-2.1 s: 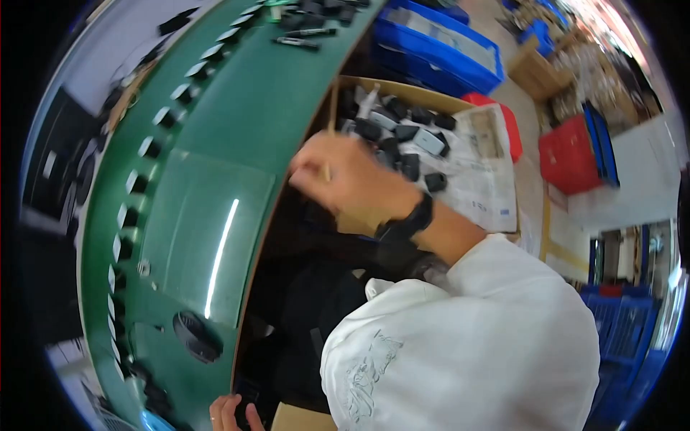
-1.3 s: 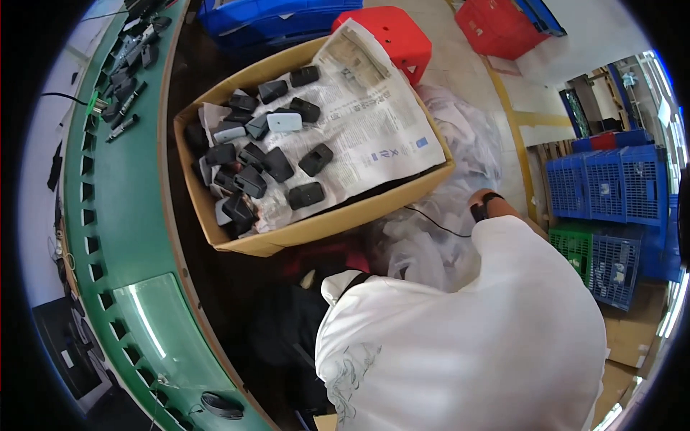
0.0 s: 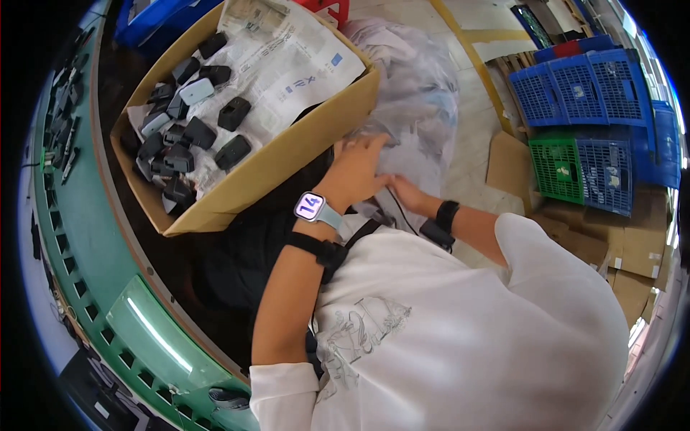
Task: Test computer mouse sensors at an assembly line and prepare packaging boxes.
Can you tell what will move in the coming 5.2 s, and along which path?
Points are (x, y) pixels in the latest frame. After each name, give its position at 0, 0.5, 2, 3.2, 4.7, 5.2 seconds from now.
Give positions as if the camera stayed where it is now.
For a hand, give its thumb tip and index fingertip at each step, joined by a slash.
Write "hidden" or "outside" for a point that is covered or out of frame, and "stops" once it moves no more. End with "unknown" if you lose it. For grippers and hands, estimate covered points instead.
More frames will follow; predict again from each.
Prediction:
large translucent plastic bag of paper: (410, 119) (404, 116) (395, 114) (414, 175) hidden hidden
left hand: (382, 172)/(383, 146) (422, 194)/(413, 198) (289, 198)/(288, 197) (289, 182)/(290, 180) outside outside
right hand: (385, 176)/(380, 184) (390, 199)/(389, 198) (356, 119)/(357, 113) (490, 200)/(483, 190) unknown

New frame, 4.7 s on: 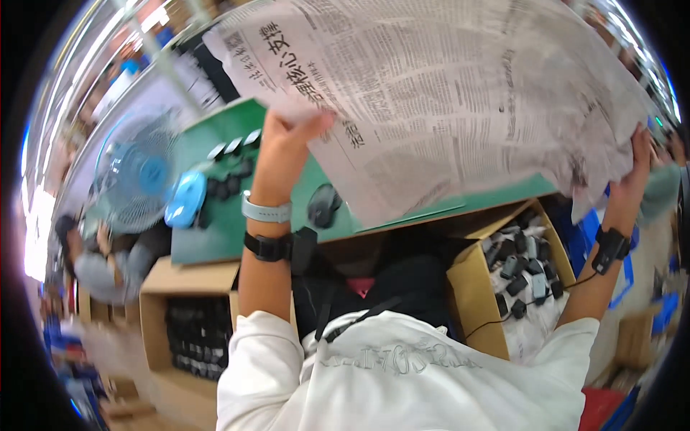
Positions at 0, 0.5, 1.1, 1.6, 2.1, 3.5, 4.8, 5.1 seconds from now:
newspaper sheet: (431, 102) (246, 301) (219, 320) (227, 323) (215, 339) (211, 340) (214, 340) (220, 346)
left hand: (325, 120)/(324, 92) (177, 318)/(170, 306) (158, 337)/(162, 338) (195, 344)/(184, 351) (178, 363)/(170, 362) (206, 376)/(199, 372) (261, 380)/(251, 383) (193, 344)/(182, 350)
right hand: (622, 143)/(631, 120) (306, 211)/(302, 202) (249, 260)/(246, 243) (242, 276)/(236, 276) (239, 288)/(229, 285) (249, 306)/(252, 305) (270, 318)/(270, 315) (270, 319)/(271, 317)

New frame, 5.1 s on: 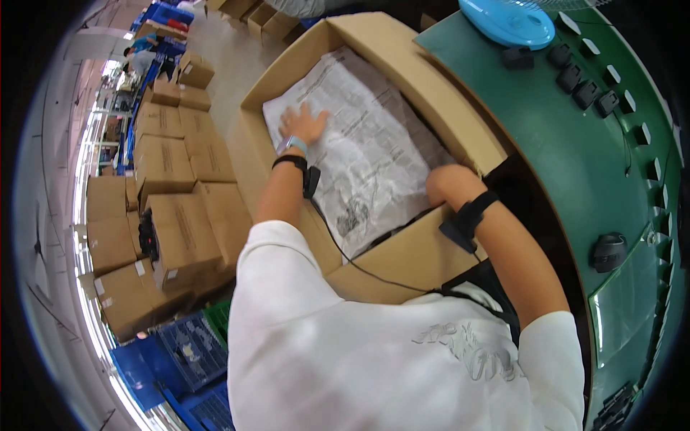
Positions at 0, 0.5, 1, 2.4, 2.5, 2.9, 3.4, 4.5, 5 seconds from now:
left hand: (324, 113)/(303, 106) (304, 108)/(277, 106) (271, 106)/(270, 101) (358, 81)/(341, 68) (357, 82)/(340, 69) (353, 82)/(333, 69) (352, 122)/(329, 108) (354, 124)/(331, 107) (338, 109)/(315, 99)
right hand: (439, 199)/(439, 195) (442, 203)/(443, 200) (441, 202)/(443, 198) (448, 204)/(450, 199) (446, 204)/(450, 200) (428, 192)/(411, 170) (420, 196)/(393, 176) (384, 218)/(368, 213) (401, 224)/(374, 206)

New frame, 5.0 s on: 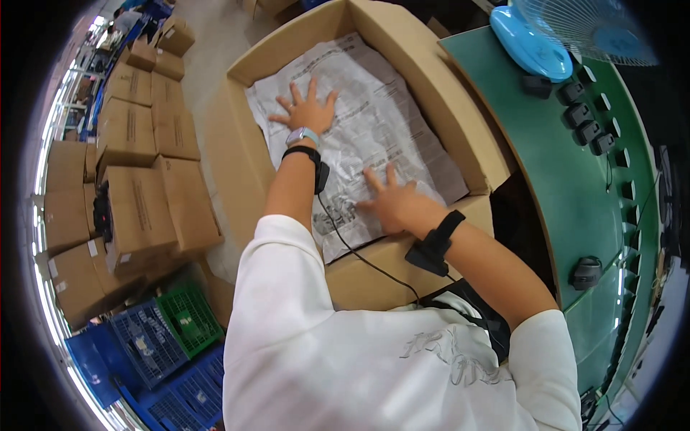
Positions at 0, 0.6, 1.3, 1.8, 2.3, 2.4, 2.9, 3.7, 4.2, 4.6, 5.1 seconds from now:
newspaper sheet: (356, 140) (349, 126) (359, 115) stops
black computer mouse: (585, 273) (585, 273) (585, 273) (585, 273) (585, 273) (585, 273) (585, 273) (585, 273) (584, 247) (632, 180) (625, 176)
black mouse charging dock: (572, 56) (572, 56) hidden hidden (613, 155) (612, 166) (612, 166) (611, 172) (618, 156) (619, 166) (614, 165)
thin black USB cable: hidden (587, 108) (587, 108) (586, 110) (609, 129) (609, 136) (608, 135) (605, 130) (601, 110) stops
left hand: (334, 94)/(310, 79) (346, 58)/(323, 46) (543, 39)/(545, 33) (548, 33)/(546, 16) (603, 162)/(614, 144) (601, 172)/(613, 156) (601, 175)/(612, 162) (602, 180)/(610, 165) (616, 143)/(622, 155) (617, 165)/(615, 148) (609, 177)/(610, 151)
right hand: (389, 225)/(360, 203) (358, 191)/(353, 182) (582, 175)/(588, 158) (589, 167)/(591, 160) (615, 170)/(613, 168) (617, 173)/(615, 172) (614, 176)/(611, 176) (611, 181)/(609, 179) (581, 268)/(591, 233) (630, 187)/(625, 173) (616, 183)/(627, 177)

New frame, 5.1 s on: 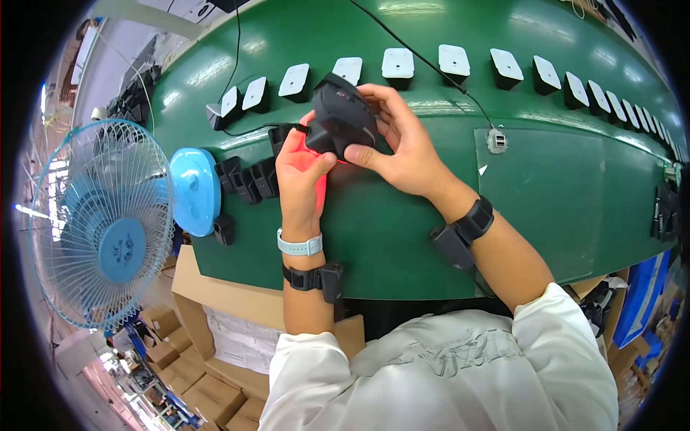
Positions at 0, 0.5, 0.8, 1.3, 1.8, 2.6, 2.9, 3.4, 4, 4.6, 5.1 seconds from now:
black computer mouse: (344, 113) (356, 145) (368, 213) (380, 220) (387, 220) stops
black mouse charging dock: (321, 138) (293, 137) (282, 160) (285, 163) (317, 157) (332, 170) (342, 161) (252, 235) stops
black mouse charging dock: (216, 115) (216, 115) (216, 115) (216, 115) (216, 115) (216, 115) (216, 115) (216, 115) (213, 125) (325, 177) (327, 169)
thin black USB cable: (253, 130) (248, 124) (239, 128) (241, 131) (263, 123) (261, 129) (270, 123) (267, 120) (263, 131) (274, 120) (278, 118)
left hand: (340, 152)/(317, 110) (287, 163)/(287, 118) (300, 168)/(283, 145) (305, 172)/(286, 148) (345, 156)/(327, 140) (344, 162)/(323, 162) (349, 164)/(329, 157) (268, 223)/(244, 222) (218, 133)/(204, 121) (341, 178)/(323, 178) (349, 168)/(325, 170)
right hand: (346, 152)/(356, 91) (389, 168)/(346, 120) (396, 206)/(349, 205) (397, 206)/(366, 208) (353, 160)/(351, 151) (333, 147)/(337, 146) (336, 131)/(341, 135) (338, 125)/(341, 136) (332, 164)/(340, 167) (331, 152)/(334, 154) (333, 148)/(345, 153)

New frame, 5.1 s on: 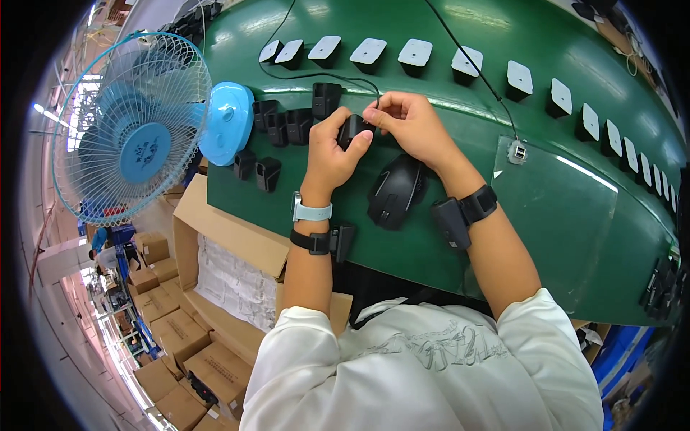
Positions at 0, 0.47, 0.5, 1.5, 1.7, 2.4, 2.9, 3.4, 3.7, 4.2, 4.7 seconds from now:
black computer mouse: (397, 191) (397, 191) (397, 191) (367, 86) (364, 90) (357, 89) (347, 99) (363, 114) (365, 163) (373, 187) (378, 198)
black mouse charging dock: (354, 130) (356, 126) (353, 125) (346, 107) (340, 112) (325, 118) (324, 123) (307, 114) (292, 154) (312, 157) (308, 161)
thin black USB cable: (323, 75) (323, 75) (322, 76) (276, 82) (275, 84) (279, 82) (276, 83) (272, 78) (262, 88) (272, 91) (269, 100)
left hand: (373, 134)/(352, 131) (370, 122)/(356, 124) (361, 117)/(355, 123) (343, 116)/(333, 90) (341, 122)/(333, 90) (319, 130)/(321, 97) (337, 133)/(325, 96) (296, 129)/(301, 98) (305, 153)/(291, 134) (327, 166)/(313, 149) (324, 168)/(308, 150)
right hand: (364, 113)/(373, 121) (368, 116)/(370, 116) (368, 118)/(369, 115) (360, 107)/(371, 65) (355, 121)/(367, 65) (351, 115)/(361, 74) (346, 138)/(358, 75) (377, 141)/(355, 94) (393, 168)/(354, 150) (382, 177)/(350, 167) (379, 175)/(349, 167)

